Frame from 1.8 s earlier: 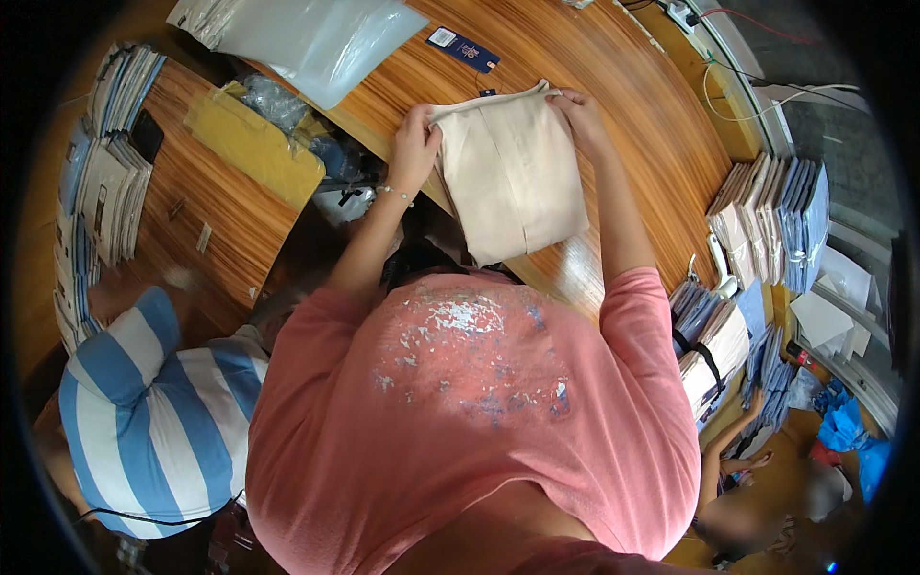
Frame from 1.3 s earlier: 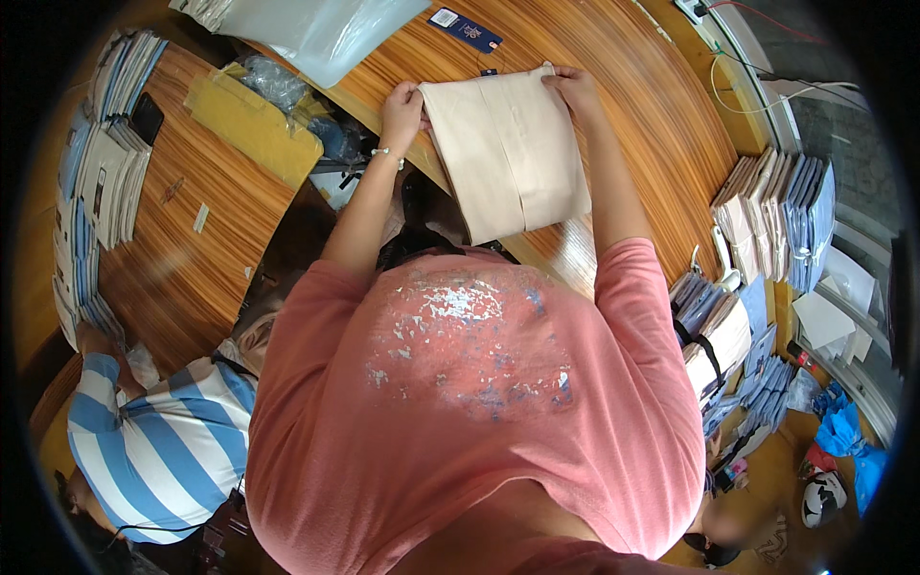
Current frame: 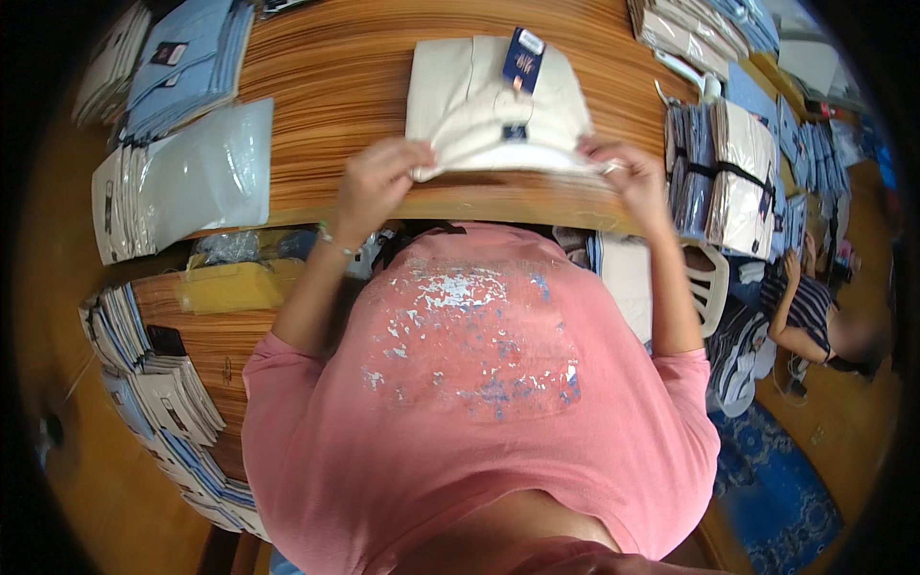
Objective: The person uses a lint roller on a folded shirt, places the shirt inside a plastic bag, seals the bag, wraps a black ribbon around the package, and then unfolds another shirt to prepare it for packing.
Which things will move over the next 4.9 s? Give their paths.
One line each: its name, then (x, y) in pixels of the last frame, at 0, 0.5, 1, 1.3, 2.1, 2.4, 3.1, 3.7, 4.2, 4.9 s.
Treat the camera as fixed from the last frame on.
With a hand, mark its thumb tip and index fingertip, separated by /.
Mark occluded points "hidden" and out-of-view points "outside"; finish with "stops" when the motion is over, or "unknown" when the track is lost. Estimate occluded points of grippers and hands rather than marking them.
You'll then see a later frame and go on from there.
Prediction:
folded beige shirt with navy tag: (496, 109) (495, 147) (496, 145) stops
white lint roller: (687, 72) (687, 72) (687, 72) (687, 72) (682, 70) (674, 66) (533, 96) (675, 82) (685, 77) (697, 85)
left hand: (410, 165)/(426, 162) (435, 195)/(428, 190) (437, 216)/(437, 209) (455, 203)/(446, 173) (520, 221)/(538, 192) (522, 222)/(538, 190) (525, 220)/(540, 190) (498, 185)/(489, 156) (424, 186)/(410, 162) (251, 156)/(233, 150)
right hand: (599, 168)/(591, 161) (553, 197)/(557, 196) (546, 219)/(546, 211) (557, 166)/(565, 144) (657, 47)/(660, 53) (659, 58)/(649, 55) (534, 100)/(525, 98) (633, 37)/(634, 36) (643, 56)/(655, 54) (601, 136)/(613, 122)

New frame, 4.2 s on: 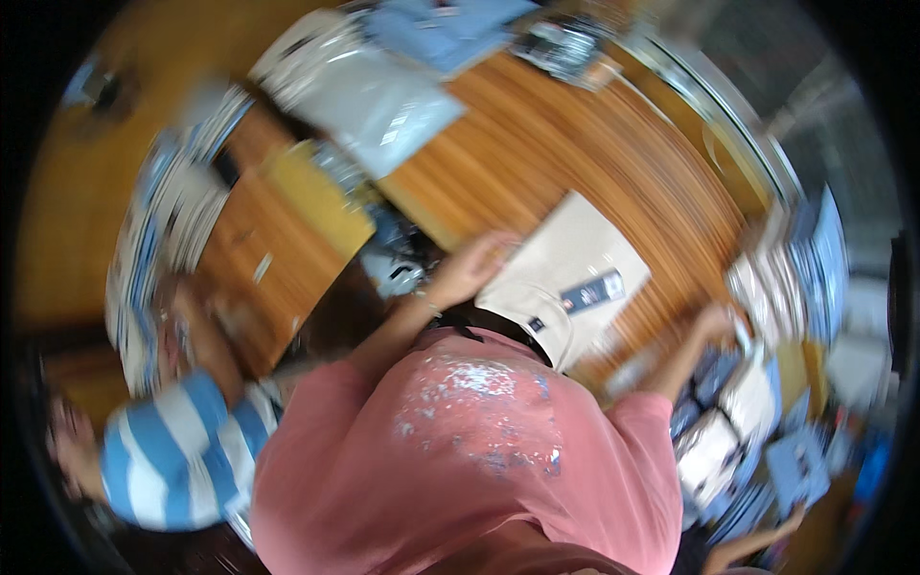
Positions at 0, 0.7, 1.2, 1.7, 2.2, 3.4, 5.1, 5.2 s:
clear plastic bag: hidden hidden hidden hidden (377, 94) (380, 102) (667, 224) (664, 217)
left hand: (505, 263)/(510, 240) (418, 130)/(411, 113) (389, 102)/(387, 95) (392, 98)/(394, 94) (400, 132)/(382, 103) (413, 151)/(403, 110) (653, 219)/(666, 220) (649, 224)/(669, 217)
right hand: (722, 298)/(733, 303) (646, 336)/(663, 332) (648, 336)/(666, 331) (411, 118)/(421, 107) (395, 113)/(393, 102) (427, 119)/(420, 118) (654, 255)/(664, 258) (714, 275)/(726, 278)

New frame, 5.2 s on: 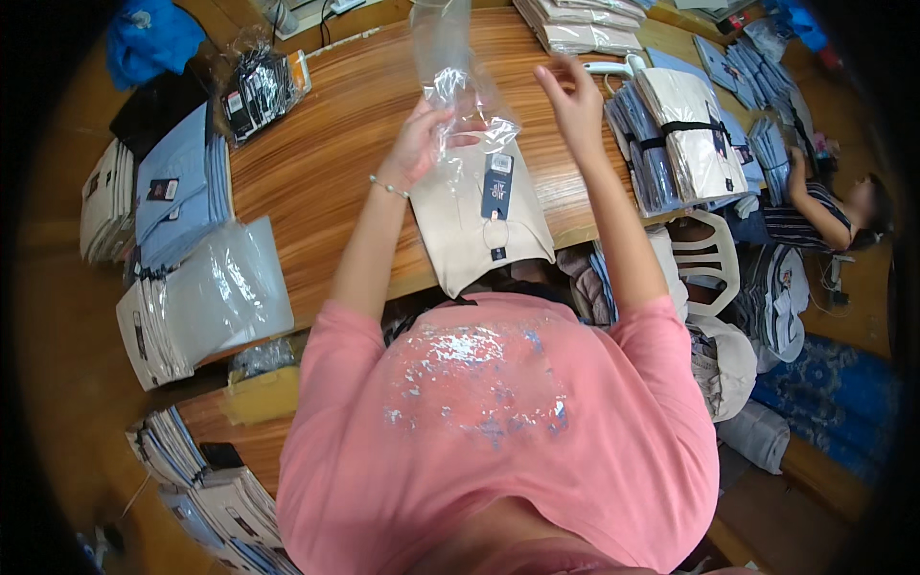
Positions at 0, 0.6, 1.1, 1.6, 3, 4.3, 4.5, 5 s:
folded beige shirt with navy tag: (482, 213) (482, 213) (482, 213) (482, 213) (455, 137) (469, 127) (469, 127) (455, 126)
clear plastic bag: (457, 86) (440, 100) (446, 100) (436, 102) (455, 143) (469, 134) (470, 133) (454, 135)
left hand: (456, 104)/(460, 81) (385, 140)/(388, 135) (396, 142)/(397, 141) (404, 153)/(402, 146) (477, 206)/(475, 152) (466, 241)/(464, 217) (475, 243)/(475, 227) (482, 232)/(480, 206)
right hand: (538, 69)/(548, 58) (493, 101)/(489, 104) (504, 114)/(500, 112) (495, 125)/(499, 126) (508, 196)/(511, 200) (473, 200)/(465, 195) (478, 190)/(470, 189) (472, 174)/(466, 152)

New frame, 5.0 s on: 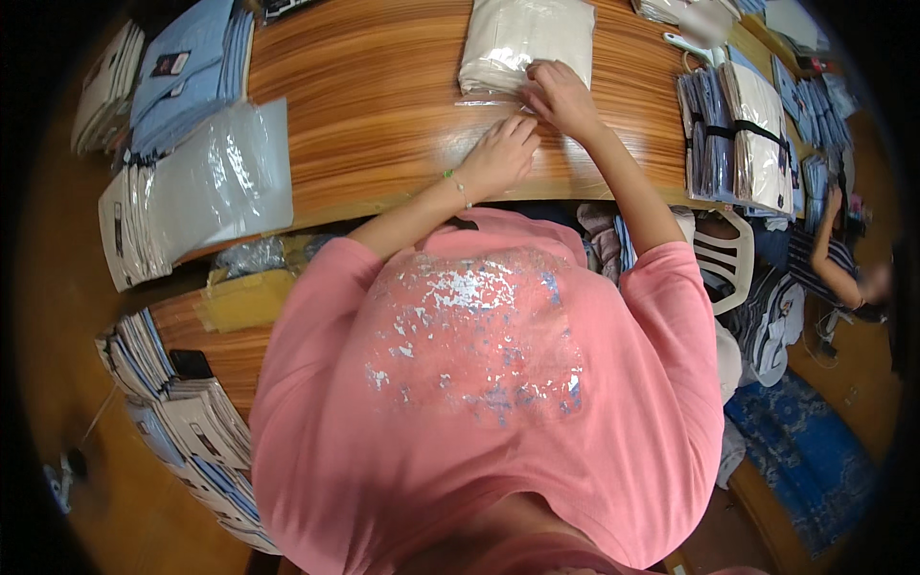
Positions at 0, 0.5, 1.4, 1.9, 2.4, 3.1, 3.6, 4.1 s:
folded beige shirt with navy tag: (526, 43) (525, 74) (526, 74) (526, 91) (526, 91) (526, 91) (526, 91) (526, 74)
clear plastic bag: (523, 52) (521, 94) (522, 88) (523, 98) (523, 103) (523, 111) (517, 109) (519, 96)
left hand: (526, 160)/(531, 132) (520, 158)/(521, 140) (548, 81)/(560, 58) (539, 118)/(558, 101) (536, 120)/(558, 99) (539, 121)/(556, 96) (534, 112)/(553, 94) (445, 118)/(458, 110)
right hand: (529, 98)/(529, 73) (525, 102)/(513, 76) (487, 132)/(487, 118) (483, 142)/(479, 132) (527, 174)/(522, 158) (563, 169)/(560, 160) (597, 188)/(599, 177) (583, 142)/(576, 129)

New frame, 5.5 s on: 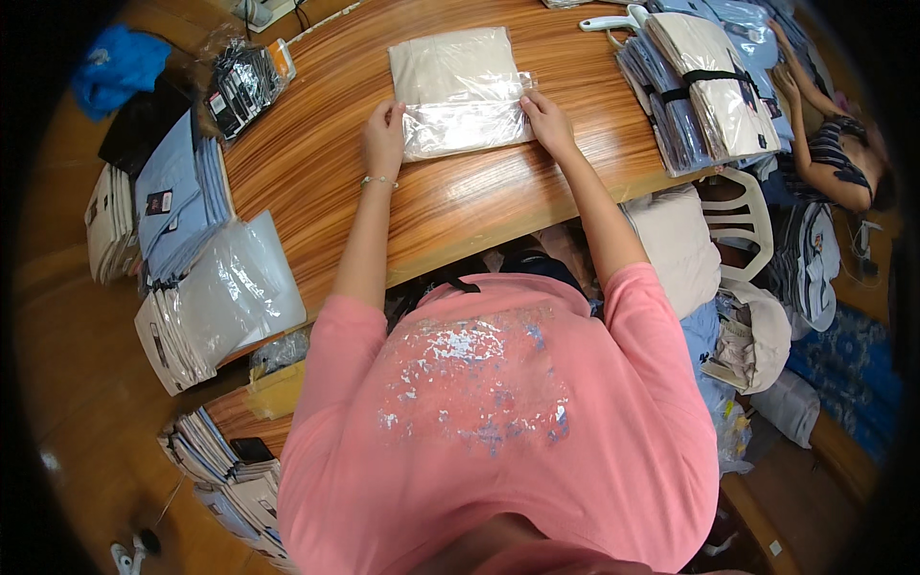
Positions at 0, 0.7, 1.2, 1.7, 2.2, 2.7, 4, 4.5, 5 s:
folded beige shirt with navy tag: (459, 93) (466, 89) (460, 87) (462, 92) (445, 82) (511, 102) (489, 130) stops
clear plastic bag: (459, 96) (464, 89) (458, 88) (460, 93) (443, 83) (510, 101) (489, 130) stops
left hand: (401, 103)/(400, 113) (416, 102)/(403, 89) (409, 118)/(407, 104) (399, 134)/(391, 108) (409, 147)/(394, 130) (408, 61)/(395, 78) (423, 87)/(411, 79) (443, 101)/(422, 90) (439, 93)/(410, 89)
right hand: (523, 98)/(521, 98) (524, 104)/(531, 101) (519, 107)/(515, 96) (514, 109)/(521, 91) (513, 129)/(499, 116) outside (431, 82)/(422, 68) (441, 96)/(431, 72) (431, 105)/(424, 80)

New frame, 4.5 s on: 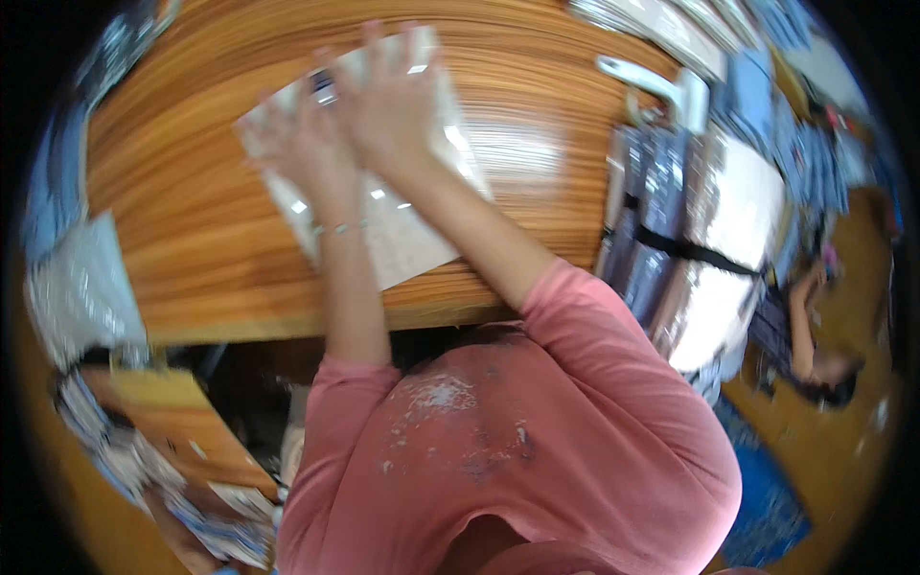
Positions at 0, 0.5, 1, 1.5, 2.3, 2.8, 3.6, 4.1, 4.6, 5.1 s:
folded beige shirt with navy tag: (377, 165) (377, 165) (370, 187) (379, 199) (334, 233) stops
clear plastic bag: (377, 165) (377, 165) (370, 187) (379, 199) (334, 233) stops
left hand: (325, 103)/(304, 77) (323, 90)/(291, 70) (262, 124)/(251, 98) (279, 172)/(307, 147) (245, 327)/(252, 319) (257, 274)/(260, 270) (382, 352)/(376, 343) (206, 255)/(187, 260) (179, 250)/(182, 246) (220, 317)/(229, 310)
right hand: (321, 98)/(324, 54) (306, 106)/(313, 62) (368, 72)/(374, 42) (481, 168)/(479, 143) (207, 163)/(199, 130) (183, 200)/(171, 174) (187, 170)/(182, 138) (182, 200)/(173, 171) (192, 202)/(181, 170) (188, 194)/(183, 162)

